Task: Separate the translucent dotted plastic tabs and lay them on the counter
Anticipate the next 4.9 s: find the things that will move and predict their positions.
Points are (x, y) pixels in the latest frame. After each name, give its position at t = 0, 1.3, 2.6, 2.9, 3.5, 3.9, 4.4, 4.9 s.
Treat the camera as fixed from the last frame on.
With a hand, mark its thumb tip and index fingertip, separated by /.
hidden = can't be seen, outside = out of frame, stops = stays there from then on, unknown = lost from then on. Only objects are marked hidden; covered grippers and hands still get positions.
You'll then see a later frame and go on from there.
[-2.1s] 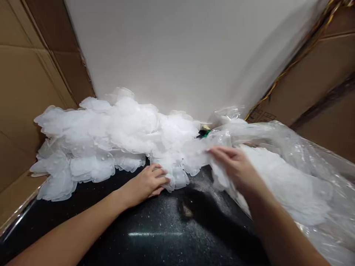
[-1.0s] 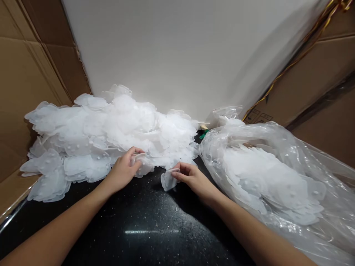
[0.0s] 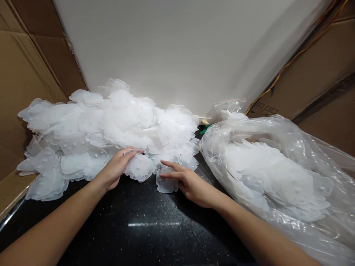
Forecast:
translucent dotted plastic tab: (167, 181) (179, 186) (174, 188) (176, 187) (196, 195) (197, 194) (198, 189) (186, 201)
small stack of translucent tabs: (140, 167) (149, 178) (150, 174) (151, 176) (147, 173) (145, 173) (147, 173) (155, 186)
left hand: (141, 151)/(144, 153) (151, 164)/(154, 162) (148, 175)/(152, 161) (148, 175)/(153, 161) (151, 172)/(154, 160) (147, 161)/(149, 160) (147, 159)/(152, 162) (155, 159)/(161, 175)
right hand: (177, 187)/(159, 179) (165, 178)/(175, 175) (179, 173)/(178, 179) (177, 177)/(173, 169) (172, 170)/(171, 176) (176, 177)/(171, 169) (180, 169)/(177, 169) (162, 180)/(165, 179)

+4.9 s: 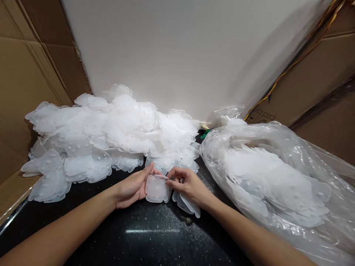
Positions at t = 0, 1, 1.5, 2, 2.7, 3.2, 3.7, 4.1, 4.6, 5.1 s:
translucent dotted plastic tab: (189, 205) (204, 194) (200, 196) (197, 203) (194, 206) (210, 153) hidden hidden hidden hidden
small stack of translucent tabs: (158, 188) (151, 176) (153, 176) (157, 181) (158, 188) hidden hidden hidden hidden hidden
left hand: (158, 162)/(164, 177) (154, 163)/(154, 165) (146, 155)/(156, 162) (147, 152)/(162, 166) (151, 158)/(166, 174) (167, 190)/(175, 178) unknown
right hand: (164, 183)/(168, 182) (179, 166)/(172, 172) (175, 169)/(175, 175) (171, 177)/(173, 178) (168, 184)/(166, 183) (223, 151)/(221, 150) (212, 152)/(213, 148) (161, 176)/(163, 166) (164, 176)/(168, 172) (173, 176)/(169, 167)

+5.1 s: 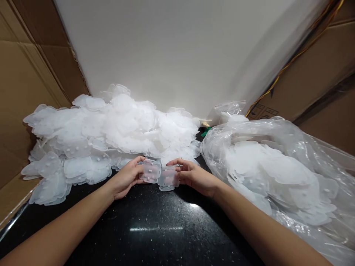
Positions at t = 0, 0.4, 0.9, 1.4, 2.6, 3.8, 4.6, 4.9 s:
translucent dotted plastic tab: (150, 171) (148, 176) (148, 177) (148, 178) (156, 182) (152, 178) (162, 179) (159, 187)
translucent dotted plastic tab: (169, 178) (172, 179) (172, 179) (172, 179) (177, 179) (178, 167) hidden hidden
left hand: (151, 171)/(150, 164) (144, 153)/(146, 166) (143, 151)/(146, 166) (143, 151)/(147, 165) (152, 186)/(164, 181) (147, 155)/(156, 168) (149, 157)/(159, 170) (161, 183)/(161, 167)
right hand: (173, 177)/(169, 167) (172, 168)/(172, 168) (177, 154)/(173, 167) (177, 154)/(172, 167) (174, 161)/(173, 167) (178, 158)/(181, 161) (169, 174)/(173, 172) (168, 185)/(176, 191)

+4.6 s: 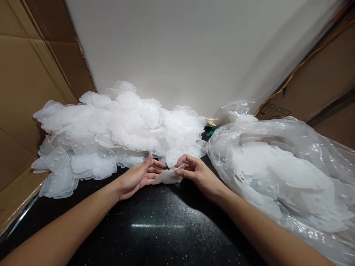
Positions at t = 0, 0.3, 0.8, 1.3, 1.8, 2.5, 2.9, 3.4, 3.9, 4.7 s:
translucent dotted plastic tab: (168, 177) (166, 184) (171, 183) hidden hidden hidden hidden hidden hidden hidden
translucent dotted plastic tab: hidden hidden hidden hidden (168, 175) (178, 184) (178, 185) (177, 186) (190, 181) (187, 198)
translucent dotted plastic tab: hidden hidden hidden hidden hidden hidden hidden (151, 168) (157, 175) (159, 177)
left hand: (156, 154)/(165, 167) (167, 180)/(167, 165) (171, 179)/(169, 167) (161, 164)/(160, 159) (165, 173)/(166, 164) (158, 156)/(162, 151) (159, 155)/(158, 151) (153, 163)/(150, 155) (156, 158)/(160, 161) (154, 155)/(161, 162)
right hand: (176, 172)/(179, 170) (174, 182)/(183, 189) (175, 181)/(169, 168) (175, 169)/(177, 163) (177, 175)/(173, 161) (183, 174)/(175, 172) (182, 173)/(178, 166) (182, 174)/(179, 168) (187, 169)/(181, 170) (173, 180)/(163, 173)

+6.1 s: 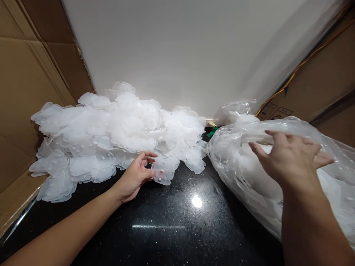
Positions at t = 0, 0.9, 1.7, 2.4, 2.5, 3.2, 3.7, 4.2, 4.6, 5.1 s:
translucent dotted plastic tab: (163, 171) (168, 180) (169, 182) (184, 179) (194, 180) (197, 187) (203, 188) stops
small stack of translucent tabs: hidden (142, 146) (147, 162) (151, 171) (150, 174) (147, 185) (143, 173) (145, 174) (146, 176) (146, 177)
translucent dotted plastic tab: hidden hidden hidden hidden hidden (170, 168) (177, 176) (178, 180) (180, 183) (180, 184)
left hand: (161, 171)/(156, 157) (136, 151)/(143, 144) (150, 164)/(151, 168) (156, 163)/(162, 159) (157, 163)/(162, 158) (156, 176)/(158, 166) (151, 160)/(149, 155) (150, 160)/(151, 156) stops
right hand: (252, 136)/(260, 131) (176, 163)/(169, 172) (177, 162)/(168, 171) (183, 174)/(179, 171) (184, 169)/(180, 170) (180, 167)/(181, 171) (184, 175)/(183, 169) (187, 177)/(184, 175) (186, 176)/(184, 178) (186, 176)/(185, 178)

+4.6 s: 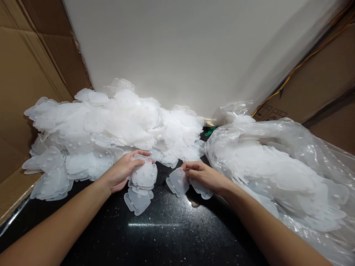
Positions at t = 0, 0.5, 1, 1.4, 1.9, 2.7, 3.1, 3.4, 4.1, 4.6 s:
translucent dotted plastic tab: (201, 188) (201, 189) (201, 189) (199, 187) (187, 194) (209, 191) (214, 206) (214, 209) (209, 187) (211, 185)
small stack of translucent tabs: (144, 174) (145, 175) (145, 177) (149, 179) (155, 185) (145, 173) (151, 175) stops
translucent dotted plastic tab: hidden hidden hidden hidden (159, 184) (189, 206) (189, 206) (189, 211) (184, 189) (184, 189)
left hand: (148, 160)/(150, 155) (150, 161)/(151, 156) (151, 164)/(152, 156) (154, 173)/(154, 158) (161, 163)/(161, 161) (151, 168)/(149, 157) (157, 168)/(152, 161) stops
right hand: (184, 175)/(182, 177) (184, 175)/(183, 177) (185, 175)/(183, 177) (185, 171)/(184, 174) (167, 176)/(171, 177) (185, 173)/(187, 177) (187, 193)/(189, 190) (187, 205)/(184, 193) (184, 159)/(179, 174) (185, 155)/(179, 173)

